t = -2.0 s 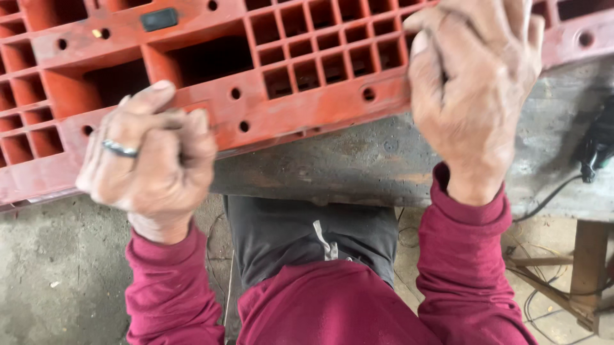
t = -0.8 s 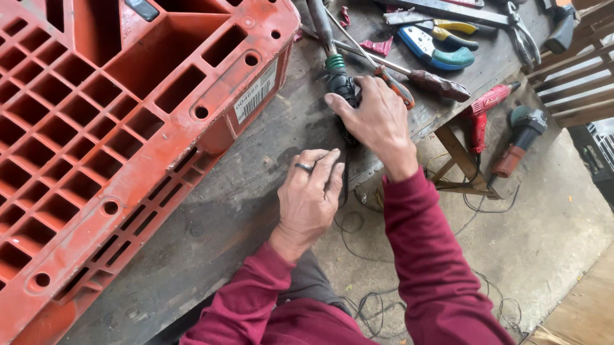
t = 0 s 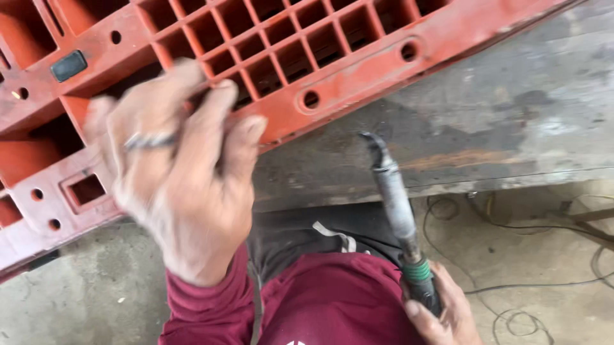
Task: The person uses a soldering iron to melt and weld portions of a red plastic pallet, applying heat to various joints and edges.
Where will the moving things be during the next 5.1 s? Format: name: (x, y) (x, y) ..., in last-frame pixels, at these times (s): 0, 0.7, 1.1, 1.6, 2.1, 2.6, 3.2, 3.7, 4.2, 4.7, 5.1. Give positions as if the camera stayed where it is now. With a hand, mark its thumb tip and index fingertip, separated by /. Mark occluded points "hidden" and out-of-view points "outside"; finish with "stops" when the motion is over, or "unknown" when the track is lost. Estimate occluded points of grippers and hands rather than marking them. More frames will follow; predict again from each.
red plastic pallet: (221, 62) (195, 78) (200, 73) (200, 73) (200, 72) (200, 81) (190, 66) (198, 65) (195, 62) (197, 66) (196, 68)
soldering iron with green and black handle: (413, 264) (361, 232) (356, 233) (366, 230) (361, 219) (356, 221) (386, 205) (388, 204) (387, 216) (386, 228) (379, 223)
left hand: (248, 119)/(219, 96) (255, 124)/(227, 100) (257, 128)/(237, 122) (256, 128)/(239, 131) (268, 128)/(245, 135) (264, 173)/(246, 127) (251, 182)/(241, 123) (251, 183)/(250, 130) (239, 187)/(244, 130) (230, 191)/(237, 134) (229, 191)/(230, 142)
right hand: (406, 299)/(413, 257) (371, 273)/(379, 222) (363, 272)/(372, 215) (374, 269)/(378, 216) (370, 259)/(373, 203) (364, 260)/(369, 197) (406, 261)/(407, 203) (418, 232)/(411, 190) (414, 253)/(404, 196) (416, 266)/(405, 206) (410, 256)/(398, 203)

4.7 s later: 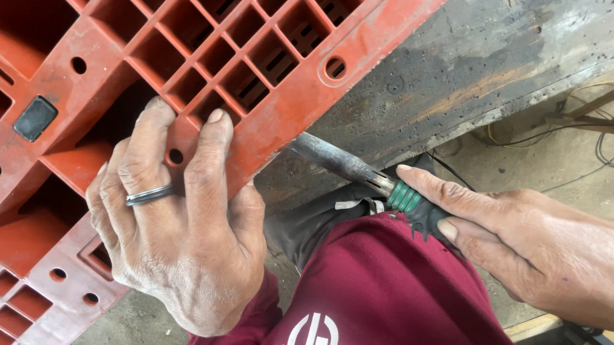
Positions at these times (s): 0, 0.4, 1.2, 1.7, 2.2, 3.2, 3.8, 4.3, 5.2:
red plastic pallet: (158, 77) (160, 79) (160, 79) (163, 82) (158, 84) (167, 86) (169, 92) (166, 91) (167, 83)
soldering iron with green and black handle: (402, 196) (392, 191) (396, 178) (394, 178) (397, 185) (405, 214) (406, 210) (402, 201) (391, 179)
left hand: (228, 198)/(215, 134) (226, 199)/(210, 144) (223, 197)/(215, 145) (224, 201)/(212, 146) stops
right hand: (444, 228)/(416, 168) (435, 219)/(408, 167) (423, 196)/(391, 140) (423, 213)/(391, 142) (447, 219)/(410, 162) (441, 247)/(420, 196) (442, 250)/(416, 188) (437, 238)/(408, 174) (428, 215)/(398, 154)

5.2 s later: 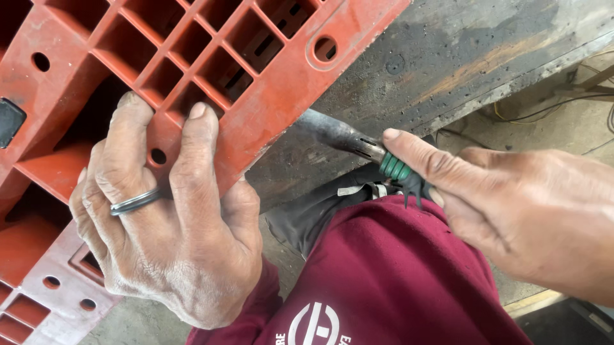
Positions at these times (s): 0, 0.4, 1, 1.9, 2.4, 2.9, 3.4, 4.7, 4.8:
red plastic pallet: (144, 77) (149, 78) (149, 76) (157, 91) (159, 94) (161, 98) (161, 94) (163, 98) (155, 98)
soldering iron with green and black handle: (392, 165) (388, 161) (406, 177) (407, 209) (410, 191) (403, 176) (417, 186) (414, 218) (410, 222)
left hand: (217, 196)/(195, 141) (220, 192)/(198, 141) (225, 196)/(201, 139) (215, 188)/(199, 146) (210, 192)/(200, 147) (212, 189)/(200, 143) (214, 198)/(201, 149) (210, 204)/(198, 155) (209, 200)/(195, 154)
right hand: (433, 200)/(399, 139) (429, 196)/(396, 130) (455, 212)/(420, 152) (450, 244)/(420, 190) (448, 227)/(417, 166) (452, 197)/(419, 153) (470, 217)/(434, 166) (455, 253)/(415, 194) (452, 257)/(413, 195)

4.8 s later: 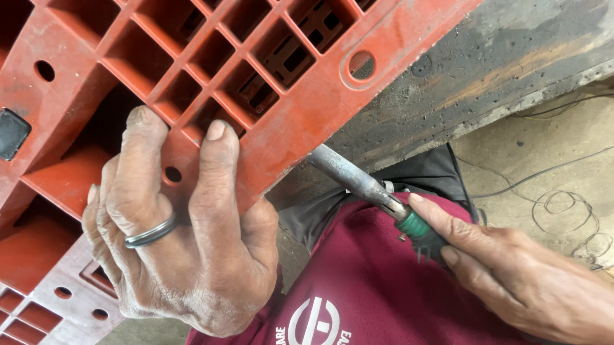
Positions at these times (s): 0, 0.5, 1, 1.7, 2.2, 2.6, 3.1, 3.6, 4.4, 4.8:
red plastic pallet: (168, 86) (126, 70) (65, 205) (73, 173) (77, 154) (239, 183) (239, 183) (239, 183) (247, 199) (252, 195)
soldering iron with green and black handle: (411, 222) (420, 234) (453, 216) (430, 231) (392, 258) (383, 230) (349, 252) (365, 246) (362, 258) (356, 254)
left hand: (215, 195)/(206, 147) (211, 222)/(180, 200) (441, 75)/(413, 23) unknown
right hand: (450, 260)/(417, 196) (420, 276)/(411, 231) (439, 257)/(442, 211) (426, 285)/(434, 222) (394, 298)/(402, 241) (408, 268)/(384, 223) (371, 269)/(344, 247) (520, 328)/(463, 320) (314, 172)/(265, 161) (315, 171)/(265, 152)

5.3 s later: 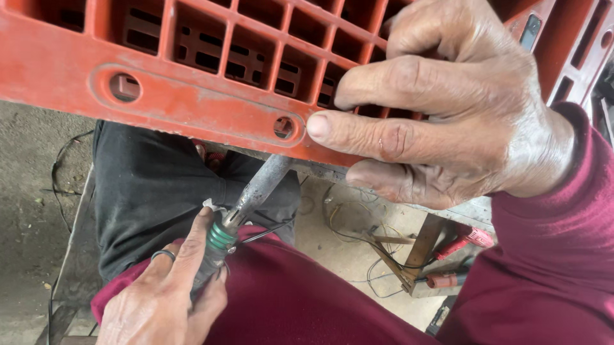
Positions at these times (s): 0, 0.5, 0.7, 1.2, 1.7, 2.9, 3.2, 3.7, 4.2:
red plastic pallet: (288, 62) (284, 67) (284, 67) (280, 71) (286, 69) (285, 78) stops
soldering iron with green and black handle: (222, 236) (231, 232) (232, 232) (230, 231) (229, 228) (237, 250) (241, 252) (242, 254) (237, 234)
left hand: (214, 284)/(198, 215) (221, 280)/(203, 211) (226, 280)/(204, 206) (225, 272)/(202, 206) (222, 269)/(200, 209) (215, 260)/(231, 264) (214, 259)/(223, 272) (220, 266)/(235, 265) (222, 257)/(215, 262)
right hand: (338, 177)/(316, 132) (346, 152)/(313, 122) (345, 143)/(309, 116) (348, 133)/(295, 113) (347, 140)/(305, 114) (338, 162)/(307, 127) (346, 160)/(308, 128) (337, 162)/(308, 128) (342, 160)/(307, 127)

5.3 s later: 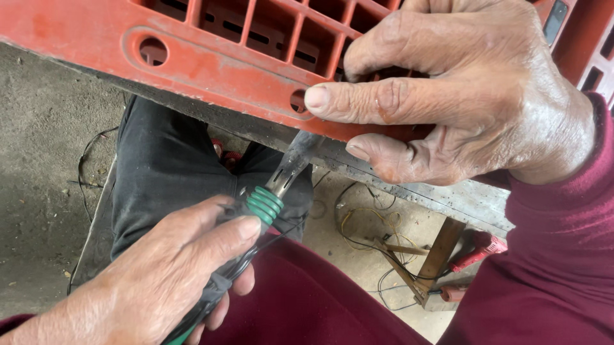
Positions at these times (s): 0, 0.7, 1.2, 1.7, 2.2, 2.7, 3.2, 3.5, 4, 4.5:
red plastic pallet: (297, 48) (298, 51) (298, 49) (295, 51) (290, 54) (295, 52) (288, 51) (284, 50) (289, 51) (283, 55)
soldering iron with green and black handle: (264, 205) (260, 210) (254, 249) (263, 250) (256, 242) (268, 217) (243, 198) (248, 195) (248, 201) (244, 206)
left hand: (249, 226)/(241, 249) (242, 235)/(244, 245) (237, 277)/(246, 262) (246, 281)/(257, 265) (236, 264)/(240, 259) (261, 241)/(256, 253) (236, 276)/(207, 226) (222, 251)/(187, 187) (217, 257)/(186, 197) (227, 253)/(180, 245)
right hand: (355, 138)/(322, 99) (352, 135)/(316, 102) (353, 142)/(323, 99) (351, 137)/(316, 99) (355, 144)/(320, 105) (354, 146)/(324, 104) (347, 145)/(320, 100) (344, 146)/(318, 98) (345, 146)/(317, 98) (341, 141)/(310, 92)

